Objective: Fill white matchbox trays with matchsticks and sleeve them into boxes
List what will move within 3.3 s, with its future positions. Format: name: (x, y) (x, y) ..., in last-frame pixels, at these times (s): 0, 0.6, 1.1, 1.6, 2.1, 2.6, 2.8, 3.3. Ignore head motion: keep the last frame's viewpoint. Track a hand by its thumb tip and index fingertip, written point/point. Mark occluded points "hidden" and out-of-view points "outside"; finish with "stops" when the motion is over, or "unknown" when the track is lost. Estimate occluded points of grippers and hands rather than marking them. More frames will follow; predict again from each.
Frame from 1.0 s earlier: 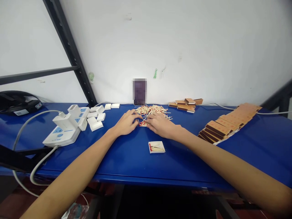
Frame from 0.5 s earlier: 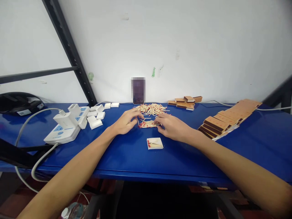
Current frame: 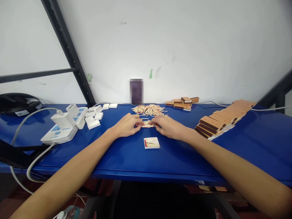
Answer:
left hand: (141, 126)/(144, 127) (143, 128)/(146, 128) (141, 130)/(146, 131) (139, 127)/(141, 128) (145, 131)/(144, 132) (141, 126)/(142, 127) stops
right hand: (157, 125)/(151, 125) (157, 126)/(152, 127) (153, 129)/(150, 129) (150, 129)/(151, 131) (153, 124)/(150, 126) (153, 127)/(152, 128) stops

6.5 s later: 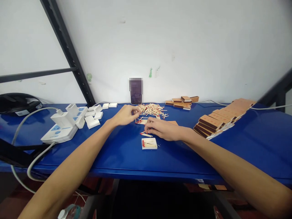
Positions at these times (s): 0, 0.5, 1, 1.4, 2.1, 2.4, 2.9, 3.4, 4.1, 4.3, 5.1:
small bunch of red-tipped matchsticks: (146, 134) (147, 134) (147, 133) (147, 133) (147, 133) (147, 133) (147, 133) (147, 133) (147, 133) (147, 133) (147, 128)
left hand: (140, 112)/(141, 115) (145, 133)/(145, 129) (148, 134)/(148, 132) (143, 130)/(144, 129) (142, 125)/(146, 126) (142, 127)/(143, 128) (141, 128)/(142, 129) (137, 129)/(136, 131) (145, 127)/(146, 129) (144, 129)/(144, 127) (144, 130)/(143, 131)
right hand: (148, 130)/(147, 133) (152, 125)/(151, 127) (155, 127)/(156, 129) (149, 126)/(150, 130) (152, 125)/(151, 126) (153, 124)/(152, 125) (153, 124)/(151, 126) (148, 126)/(148, 128) (150, 127)/(146, 128) (149, 129)/(146, 130) (149, 130)/(146, 130)

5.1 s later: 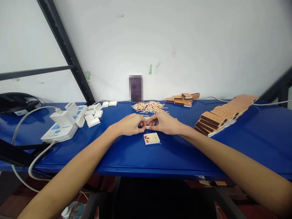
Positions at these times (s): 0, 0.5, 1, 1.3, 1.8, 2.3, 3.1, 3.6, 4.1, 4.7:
small bunch of red-tipped matchsticks: (148, 127) (148, 127) (149, 127) (150, 127) (150, 133) (150, 135) stops
left hand: (145, 129)/(143, 129) (146, 128)/(144, 128) (147, 129)/(145, 129) (147, 128)/(145, 129) (149, 136)/(143, 136) (148, 139)/(144, 135) (147, 137)/(141, 139) (148, 136)/(141, 137) (149, 136)/(145, 135) (150, 134)/(146, 136)
right hand: (150, 128)/(147, 128) (151, 129)/(147, 129) (153, 129)/(149, 130) (153, 130)/(149, 129) (154, 136)/(151, 136) (153, 138)/(150, 138) (157, 139)/(155, 139) (154, 138)/(152, 139) (153, 136)/(151, 137) (152, 137)/(151, 136)

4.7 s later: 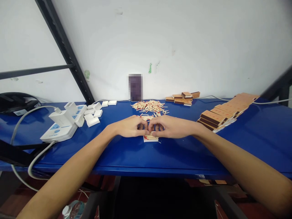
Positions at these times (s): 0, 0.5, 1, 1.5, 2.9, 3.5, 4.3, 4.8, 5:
right hand: (152, 136)/(150, 135) (153, 133)/(150, 133) (164, 116)/(157, 117) (162, 117)/(160, 121) (153, 122)/(153, 122) (154, 118)/(155, 120) (151, 126)/(151, 127) (148, 127)/(151, 129) (145, 139)/(151, 136)

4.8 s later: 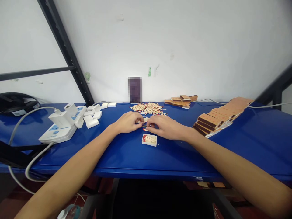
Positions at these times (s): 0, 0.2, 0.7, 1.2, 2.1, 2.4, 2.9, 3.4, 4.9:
left hand: (142, 123)/(142, 124) (138, 119)/(139, 121) (137, 123)/(139, 123) (136, 121)/(138, 121) (137, 125)/(141, 126) (139, 125)/(139, 127) (135, 128)/(133, 129) (133, 128)/(133, 128) (149, 116)/(143, 115)
right hand: (147, 129)/(150, 131) (144, 141)/(150, 138) (151, 125)/(149, 126) (150, 123)/(149, 124) (151, 126)/(147, 127) (152, 126)/(148, 128) (147, 125)/(147, 126) (146, 128)/(148, 128) (148, 113)/(147, 117)

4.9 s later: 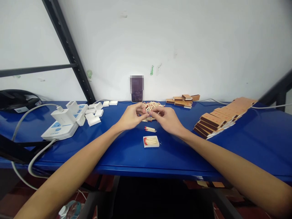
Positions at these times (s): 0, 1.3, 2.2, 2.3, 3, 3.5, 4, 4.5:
left hand: (150, 115)/(145, 114) (138, 121)/(140, 121) (135, 120)/(136, 122) (135, 121)/(136, 123) (139, 120)/(139, 122) (151, 122)/(151, 122) (151, 130)/(151, 127) (146, 130)/(144, 130)
right hand: (150, 112)/(148, 116) (148, 122)/(149, 125) (151, 121)/(147, 124) (150, 121)/(145, 124) (146, 121)/(147, 125) (153, 124)/(153, 127) (151, 130)/(153, 131) (153, 129)/(152, 131)

